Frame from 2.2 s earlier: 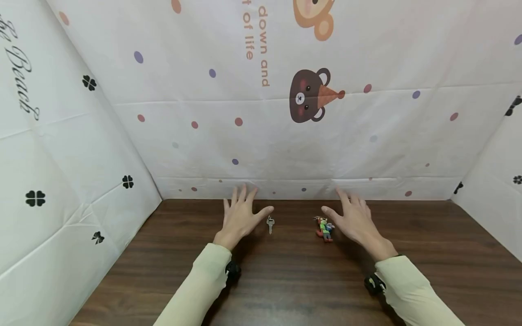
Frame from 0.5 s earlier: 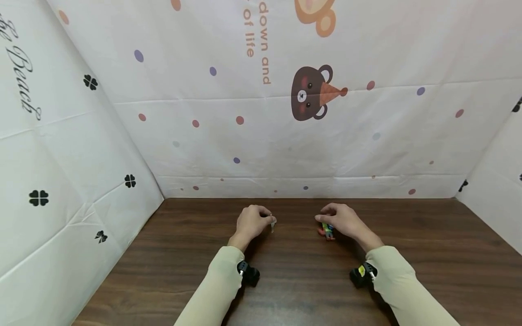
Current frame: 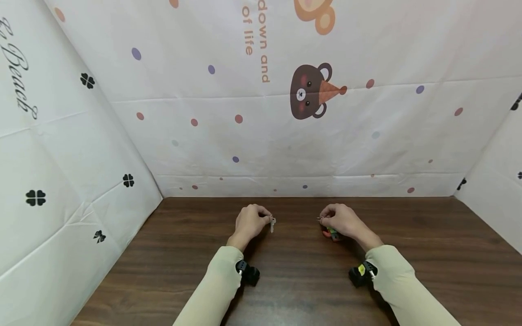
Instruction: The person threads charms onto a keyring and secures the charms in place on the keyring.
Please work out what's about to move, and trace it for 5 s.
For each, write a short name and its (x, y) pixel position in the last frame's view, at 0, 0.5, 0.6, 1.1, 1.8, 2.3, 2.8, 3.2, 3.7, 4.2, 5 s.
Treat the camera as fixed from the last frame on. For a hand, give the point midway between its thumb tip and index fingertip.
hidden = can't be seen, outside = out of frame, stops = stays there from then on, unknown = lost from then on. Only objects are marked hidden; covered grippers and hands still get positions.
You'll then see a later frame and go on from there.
small silver key: (272, 224) (272, 224) (272, 224) (272, 224) (277, 213) (286, 209) (291, 207) (294, 208) stops
keyring with colorful fox charm: (331, 232) (337, 235) (338, 236) (338, 236) (326, 233) (311, 228) stops
left hand: (274, 219) (274, 220) (273, 221) (274, 220) (280, 214) (287, 212) (292, 209) (295, 209) (297, 210) stops
right hand: (323, 222) (325, 226) (325, 226) (324, 221) (318, 212) (310, 211) (306, 210) stops

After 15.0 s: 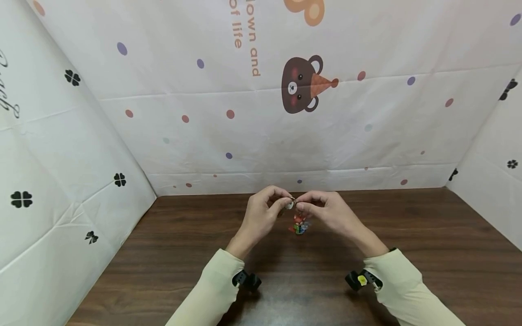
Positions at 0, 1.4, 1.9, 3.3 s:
small silver key: (290, 206) (287, 208) (279, 213) (278, 227)
left hand: (293, 201) (292, 200) (285, 203) (280, 223)
right hand: (299, 208) (300, 228) (309, 221) (315, 226)

